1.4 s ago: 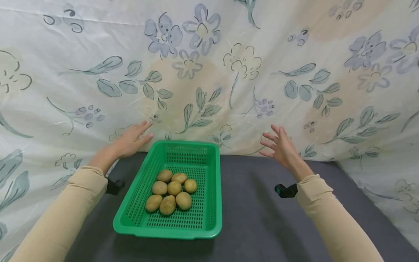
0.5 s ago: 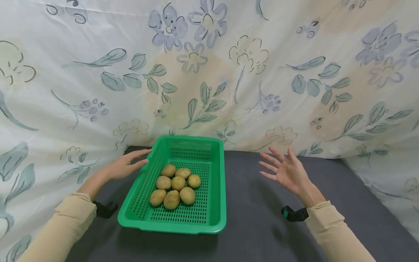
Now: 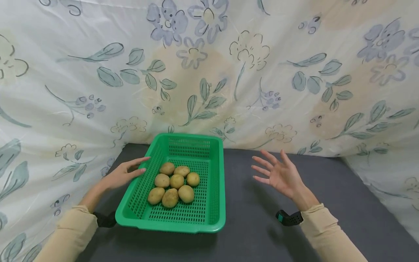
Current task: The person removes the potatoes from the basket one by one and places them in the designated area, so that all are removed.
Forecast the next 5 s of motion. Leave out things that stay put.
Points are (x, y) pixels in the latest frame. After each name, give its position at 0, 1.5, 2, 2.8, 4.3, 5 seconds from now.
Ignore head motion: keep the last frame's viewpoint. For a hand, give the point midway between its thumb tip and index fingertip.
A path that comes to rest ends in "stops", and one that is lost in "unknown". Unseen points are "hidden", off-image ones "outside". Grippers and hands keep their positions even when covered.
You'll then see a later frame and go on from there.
right hand: (272, 150) (257, 138) (239, 129) (215, 128) (200, 145) (197, 159)

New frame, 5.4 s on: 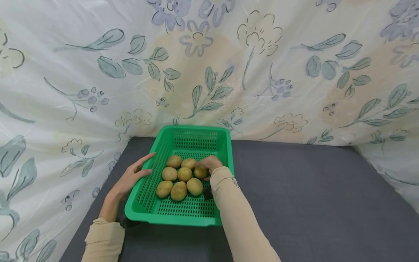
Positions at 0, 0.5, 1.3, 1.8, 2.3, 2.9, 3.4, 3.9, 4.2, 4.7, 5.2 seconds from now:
small round yellow potato: (201, 172) (200, 172) (200, 171) (203, 164) (209, 149) (225, 136) (244, 140) (254, 153) (253, 161) (253, 165) (253, 165)
right hand: (199, 165) (198, 169) (196, 168) (199, 160) (205, 145) (222, 131) (242, 134) (251, 149) (251, 157) stops

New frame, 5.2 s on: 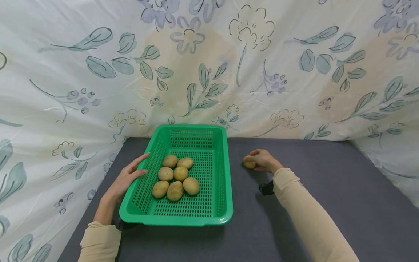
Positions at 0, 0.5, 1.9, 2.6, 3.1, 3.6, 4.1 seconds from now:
right hand: (249, 157) (256, 152) (253, 126) (236, 121) (221, 120) (205, 124) (197, 131)

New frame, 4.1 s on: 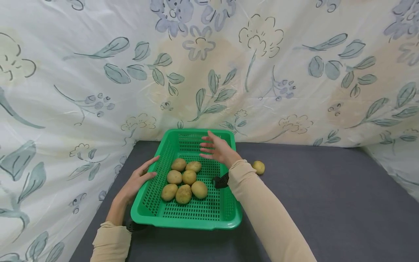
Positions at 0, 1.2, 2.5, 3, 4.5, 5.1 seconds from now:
oval tan potato: (194, 167) (194, 167) (194, 167) (193, 166) (196, 165) (198, 158)
right hand: (206, 135) (199, 141) (194, 160) (193, 163) (194, 163) (198, 155)

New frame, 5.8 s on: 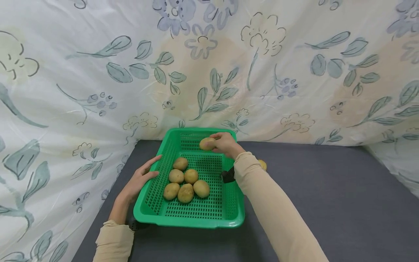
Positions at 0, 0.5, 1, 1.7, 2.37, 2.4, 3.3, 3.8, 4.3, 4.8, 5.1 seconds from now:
oval tan potato: (208, 144) (215, 136) (229, 133) (253, 135) (270, 147) (271, 147) (277, 165) stops
right hand: (209, 141) (217, 132) (232, 128) (256, 131) (273, 142) (274, 143) (280, 162) (278, 163) (277, 163) (278, 160) (281, 159)

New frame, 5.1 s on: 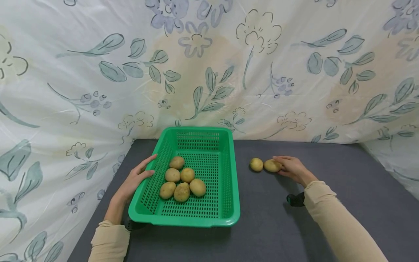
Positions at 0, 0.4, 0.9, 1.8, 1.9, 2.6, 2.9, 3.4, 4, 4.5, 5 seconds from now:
right hand: (277, 158) (287, 156) (293, 151) (283, 134) (279, 134) (259, 129) (243, 127) (227, 128) (215, 131) (207, 135) (200, 141)

